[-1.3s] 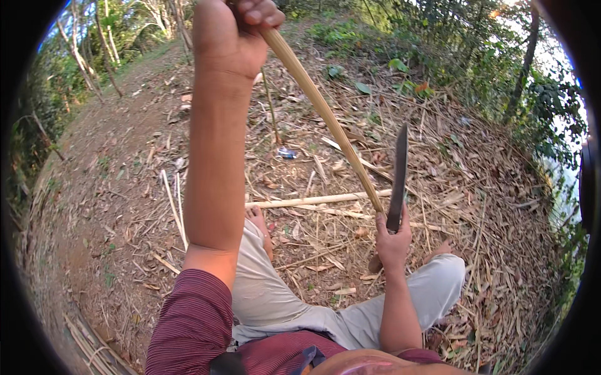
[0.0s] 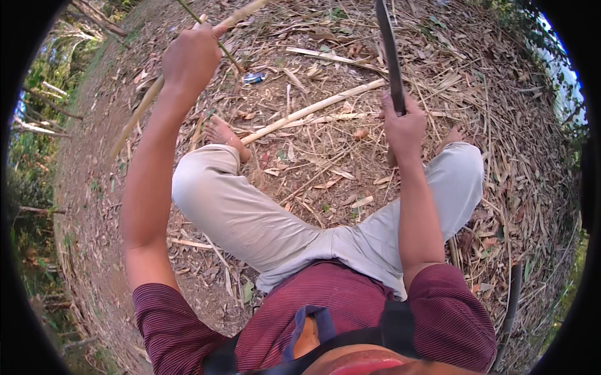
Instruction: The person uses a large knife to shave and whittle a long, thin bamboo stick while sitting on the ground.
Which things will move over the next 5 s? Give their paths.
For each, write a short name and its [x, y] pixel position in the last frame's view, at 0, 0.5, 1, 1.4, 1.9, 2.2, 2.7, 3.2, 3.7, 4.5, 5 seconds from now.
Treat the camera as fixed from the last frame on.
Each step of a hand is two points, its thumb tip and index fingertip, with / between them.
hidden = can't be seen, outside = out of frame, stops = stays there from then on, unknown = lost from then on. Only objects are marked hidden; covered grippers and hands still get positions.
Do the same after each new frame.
long thin bamboo stick: [178, 66] [251, 35] [276, 104] [300, 127] [321, 116] [324, 118] [324, 120] [325, 120] [316, 123] [313, 126] [314, 138]
large dark-bladed knife: [394, 80] [373, 60] [345, 116] [377, 135] [375, 139] [373, 141] [369, 143] [369, 143] [366, 144] [366, 144] [361, 147]
left hand: [214, 31]/[202, 44] [243, 37]/[252, 51] [275, 94]/[281, 103] [296, 105]/[297, 109] [319, 100]/[324, 103] [321, 102]/[328, 105] [321, 101]/[328, 105] [324, 104]/[328, 110] [318, 106]/[321, 110] [311, 106]/[317, 109] [317, 128]/[322, 126]
right hand: [378, 93]/[383, 92] [361, 68]/[364, 74] [375, 118]/[371, 118] [396, 132]/[393, 128] [390, 139]/[387, 130] [387, 142]/[386, 133] [383, 142]/[382, 134] [381, 144]/[380, 136] [382, 142]/[387, 140] [384, 142]/[383, 141] [383, 141]/[381, 142]

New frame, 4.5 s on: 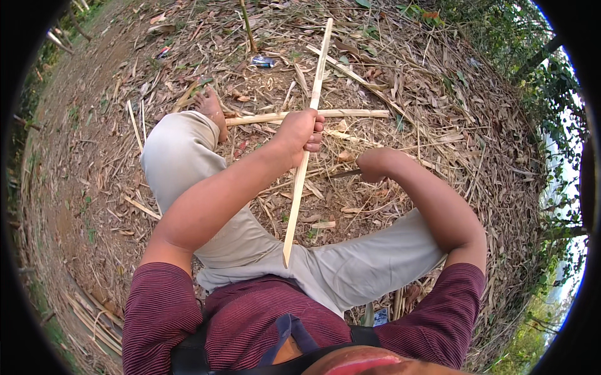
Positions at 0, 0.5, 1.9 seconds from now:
long thin bamboo stick: [309, 136] [304, 147] [316, 111]
large dark-bladed knife: [352, 172] [347, 173] [420, 58]
left hand: [316, 115]/[320, 121] [311, 138]/[317, 138] [319, 87]/[330, 82]
right hand: [371, 178]/[370, 176] [370, 177]/[368, 176] [405, 97]/[398, 82]

